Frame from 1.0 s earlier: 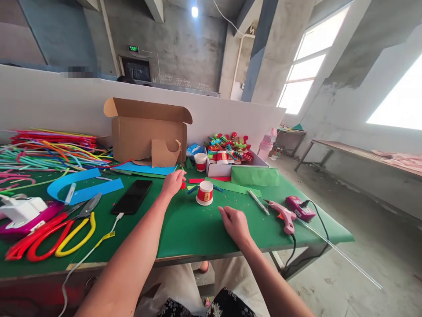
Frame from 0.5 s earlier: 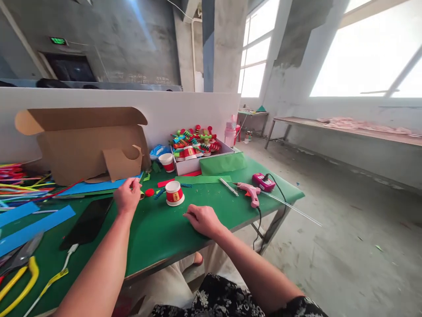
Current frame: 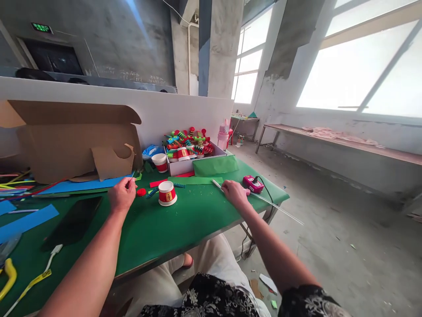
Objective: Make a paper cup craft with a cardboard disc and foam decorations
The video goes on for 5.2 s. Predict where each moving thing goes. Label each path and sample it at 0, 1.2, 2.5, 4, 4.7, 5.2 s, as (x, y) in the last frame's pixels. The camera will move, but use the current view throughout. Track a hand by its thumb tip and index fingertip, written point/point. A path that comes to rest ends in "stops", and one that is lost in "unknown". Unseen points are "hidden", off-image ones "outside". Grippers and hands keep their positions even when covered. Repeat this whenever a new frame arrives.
white pen: (218, 186) (194, 209) (196, 214) stops
right hand: (223, 190)/(221, 192) (193, 210)/(191, 209) (193, 213)/(193, 212) (189, 218)/(191, 218) (192, 213)/(194, 214) (196, 213)/(196, 210)

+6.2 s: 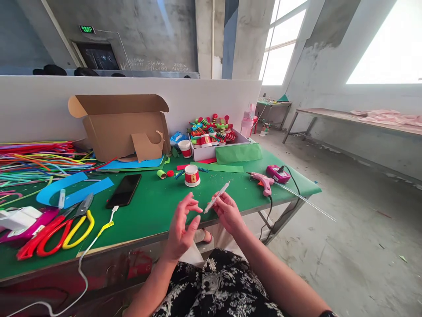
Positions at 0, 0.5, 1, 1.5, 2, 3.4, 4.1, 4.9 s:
white pen: (217, 197) (217, 197) (218, 197) (218, 197) (197, 194) (247, 163) stops
left hand: (197, 216)/(193, 194) (205, 208)/(204, 190) (201, 219)/(202, 201) (198, 217)/(197, 200) (180, 209)/(171, 195) (105, 255)/(96, 263) (113, 257)/(107, 276) (182, 191)/(176, 200)
right hand: (216, 195)/(217, 196) (215, 197)/(216, 196) (217, 195)/(218, 197) (216, 194)/(217, 196) (190, 195)/(194, 196) (229, 164)/(227, 165) (197, 199)/(195, 204) (200, 195)/(208, 202)

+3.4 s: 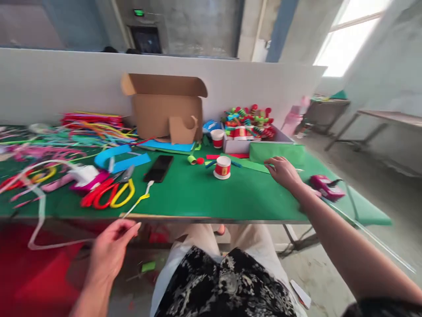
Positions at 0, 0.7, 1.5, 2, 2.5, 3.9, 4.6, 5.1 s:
red and white paper cup craft: (223, 167) (223, 167) (223, 167) (223, 167) (223, 167) (223, 167) (224, 168) (210, 144)
left hand: (140, 226)/(131, 230) (146, 230)/(138, 244) (214, 184)/(206, 192) (198, 143)/(197, 151) (200, 148)/(202, 149) unknown
right hand: (264, 166)/(260, 165) (225, 196)/(221, 200) (230, 192)/(237, 202) (235, 188)/(241, 200) (260, 147)/(254, 155) (253, 153)/(250, 161) (252, 151)/(248, 159) (246, 154)/(244, 161)

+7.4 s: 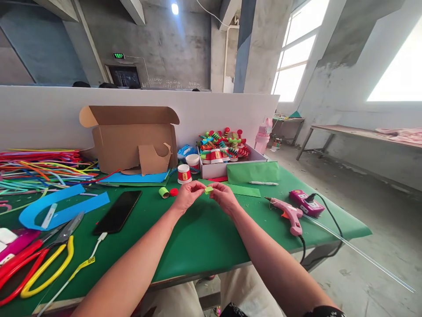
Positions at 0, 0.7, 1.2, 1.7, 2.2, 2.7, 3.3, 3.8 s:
folded green paper piece: hidden hidden hidden hidden (180, 162) (181, 152) (199, 174) (202, 184)
left hand: (206, 189)/(205, 189) (205, 188)/(205, 188) (206, 189)/(202, 190) (197, 181)/(196, 186) (178, 157)/(179, 161) (175, 149)/(176, 154) (187, 174)/(194, 175) (186, 176)/(191, 174)
right hand: (207, 189)/(209, 188) (206, 186)/(210, 190) (201, 194)/(207, 196) (204, 190)/(210, 195) (210, 184)/(212, 193) (209, 186)/(210, 195) (209, 179)/(208, 184) (201, 177)/(204, 183)

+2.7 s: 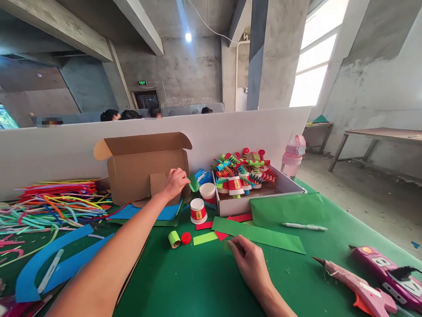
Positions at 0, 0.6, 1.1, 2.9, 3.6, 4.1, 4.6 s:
scissors with red and yellow handles: outside outside outside outside outside (83, 301) (133, 264)
folded green paper piece: (193, 183) (216, 237) (220, 243) hidden (226, 228) (220, 230) (231, 225)
left hand: (186, 180)/(188, 186) (199, 237)/(209, 239) (199, 231)/(205, 226) (319, 253)/(315, 260) outside unknown
right hand: (229, 240)/(230, 252) (229, 232)/(227, 235) (218, 235)/(222, 238) unknown

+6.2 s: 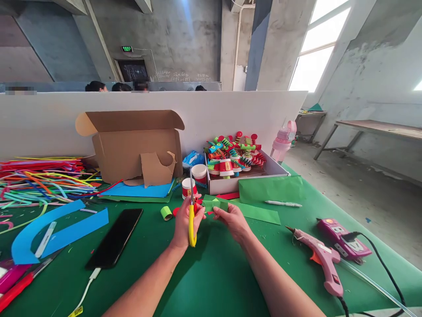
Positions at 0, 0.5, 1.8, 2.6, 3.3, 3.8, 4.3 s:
scissors with red and yellow handles: (192, 214) (196, 220) (209, 234) stops
folded green paper piece: (211, 208) (232, 193) (234, 192) (244, 190) (242, 189) stops
left hand: (207, 206)/(201, 196) (210, 216)/(209, 209) (209, 228)/(213, 223) (226, 235)/(227, 237) (225, 233)/(228, 236) stops
right hand: (212, 208)/(216, 212) (232, 194)/(234, 196) (234, 193)/(236, 197) (242, 190)/(247, 195) (241, 191)/(243, 195) stops

